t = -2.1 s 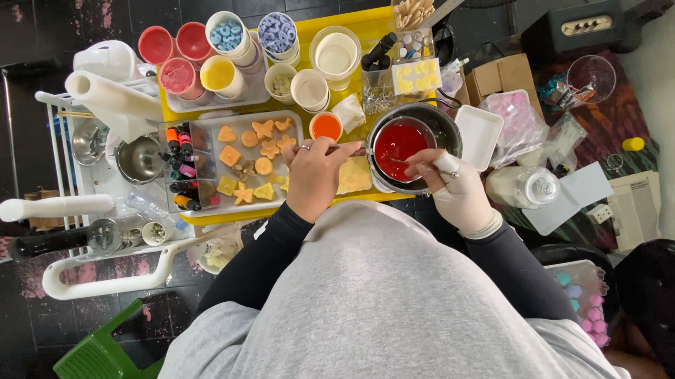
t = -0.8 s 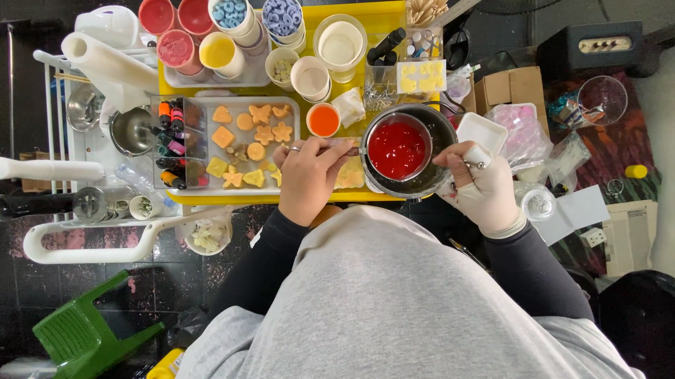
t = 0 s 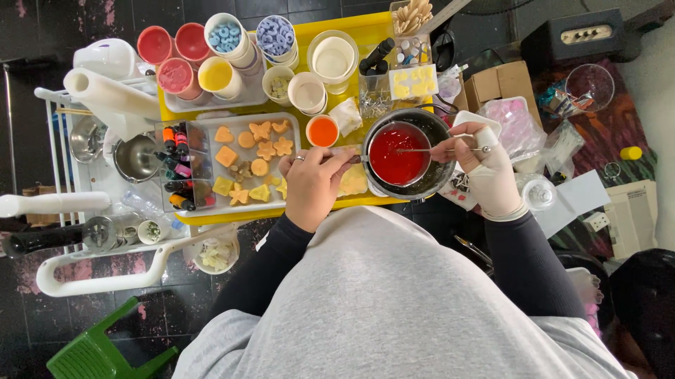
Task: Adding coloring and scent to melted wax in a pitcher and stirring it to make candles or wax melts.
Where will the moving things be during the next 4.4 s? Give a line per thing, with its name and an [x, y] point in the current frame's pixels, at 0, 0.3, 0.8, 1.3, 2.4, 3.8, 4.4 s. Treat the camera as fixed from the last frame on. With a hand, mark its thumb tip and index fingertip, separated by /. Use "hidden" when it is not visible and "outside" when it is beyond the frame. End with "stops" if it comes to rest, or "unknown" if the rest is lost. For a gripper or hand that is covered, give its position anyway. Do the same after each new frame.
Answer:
right hand: [461, 140]/[457, 131] [466, 130]/[454, 131] [464, 130]/[452, 134] [457, 130]/[445, 134] [465, 121]/[453, 127] [468, 124]/[456, 128] [464, 132]/[453, 132]

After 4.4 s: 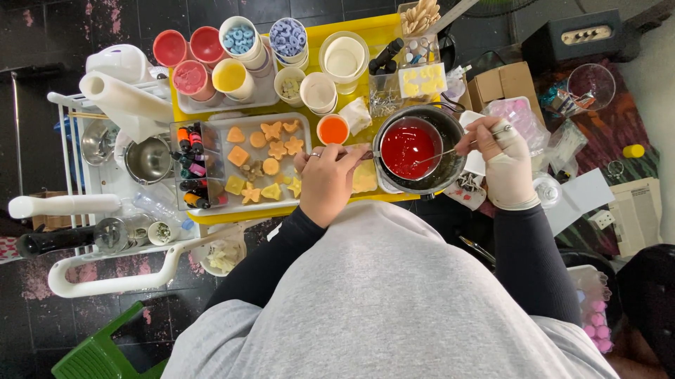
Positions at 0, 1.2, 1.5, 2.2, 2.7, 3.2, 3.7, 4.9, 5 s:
long thin metal stirring spoon: [458, 148] [445, 140] [450, 134] [445, 139] [459, 143] [448, 137] [449, 148] [461, 143] [463, 130]
right hand: [479, 131]/[467, 131] [469, 125]/[461, 125] [473, 122]/[463, 122] [468, 123]/[459, 125] [475, 122]/[467, 127] [469, 125]/[461, 129] [461, 132]/[455, 134] [468, 126]/[459, 129] [472, 119]/[462, 121]

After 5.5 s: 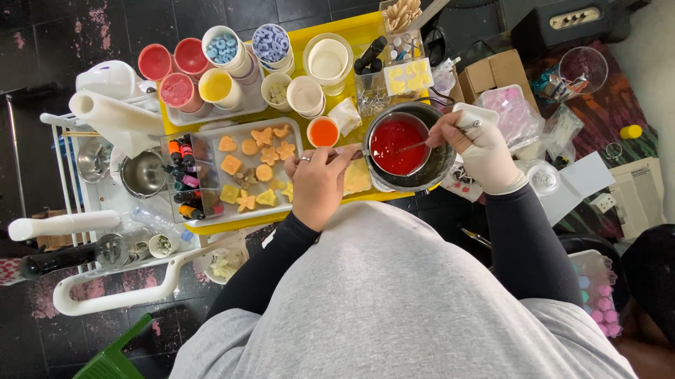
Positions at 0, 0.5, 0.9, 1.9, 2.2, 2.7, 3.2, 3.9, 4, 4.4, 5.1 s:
long thin metal stirring spoon: [432, 140] [446, 135] [450, 132] [437, 142] [428, 142] [444, 144] [451, 130] [462, 136] [459, 140] [480, 144] [472, 136]
right hand: [447, 124]/[438, 129] [458, 116]/[448, 121] [459, 115]/[448, 118] [451, 125]/[442, 129] [442, 130]/[434, 133] [454, 126]/[445, 131] [464, 115]/[454, 119] [502, 120]/[491, 117] [498, 124]/[489, 118] [506, 127]/[499, 122] [510, 112]/[501, 109]

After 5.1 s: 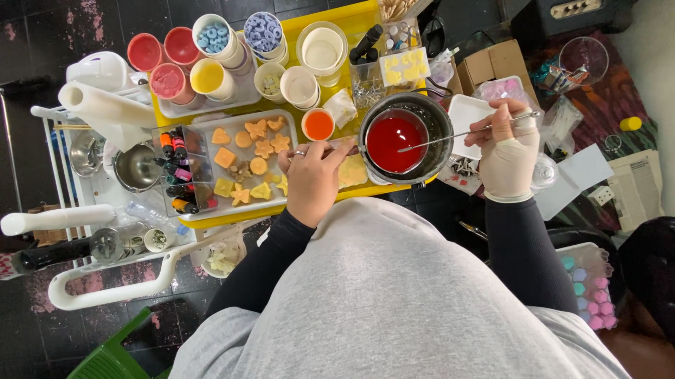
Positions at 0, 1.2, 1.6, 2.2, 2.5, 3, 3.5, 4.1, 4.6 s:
long thin metal stirring spoon: [468, 133] [497, 122] [444, 129] [452, 122] [442, 131] [444, 121] [426, 125] [438, 134] [435, 125]
right hand: [506, 109]/[497, 105] [551, 100]/[540, 98] [466, 114]/[456, 109] [461, 103]/[449, 105] [450, 113]/[437, 117] [451, 107]/[440, 110] [434, 116]/[426, 120] [439, 120]/[430, 126] [433, 116]/[426, 119]

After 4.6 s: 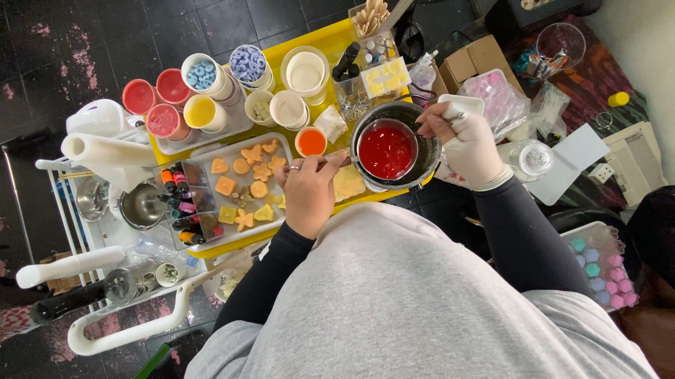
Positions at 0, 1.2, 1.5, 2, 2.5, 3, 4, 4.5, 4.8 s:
long thin metal stirring spoon: [430, 127] [405, 140] [421, 116] [417, 115] [418, 115] [418, 116] [413, 121] [416, 122] [418, 134]
right hand: [428, 119]/[421, 122] [402, 136]/[396, 141] [417, 111]/[410, 114] [413, 110]/[405, 113] [412, 112]/[404, 117] [414, 112]/[406, 115] [410, 115]/[401, 118] [413, 119]/[404, 120] [413, 133]/[403, 136]

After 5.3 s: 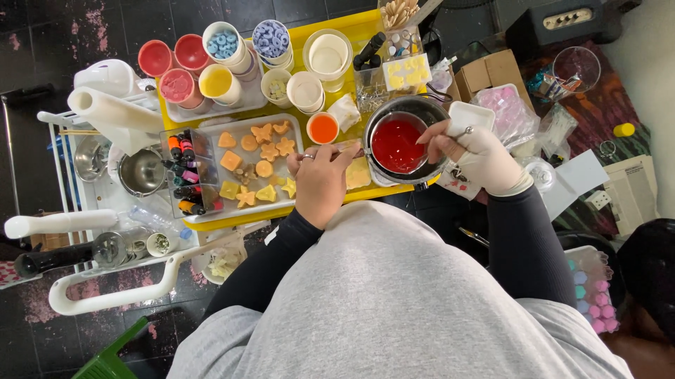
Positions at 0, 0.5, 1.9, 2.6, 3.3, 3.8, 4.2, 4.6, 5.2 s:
long thin metal stirring spoon: [438, 145] [444, 131] [437, 147] [452, 123] [436, 146] [463, 135] [483, 145] [495, 143] [487, 138]
right hand: [435, 139]/[423, 144] [444, 127]/[432, 132] [436, 138]/[425, 144] [449, 119]/[439, 124] [436, 134]/[427, 138] [504, 115]/[486, 110] [507, 131]/[492, 128] [524, 124]/[510, 126] [528, 110]/[509, 110]

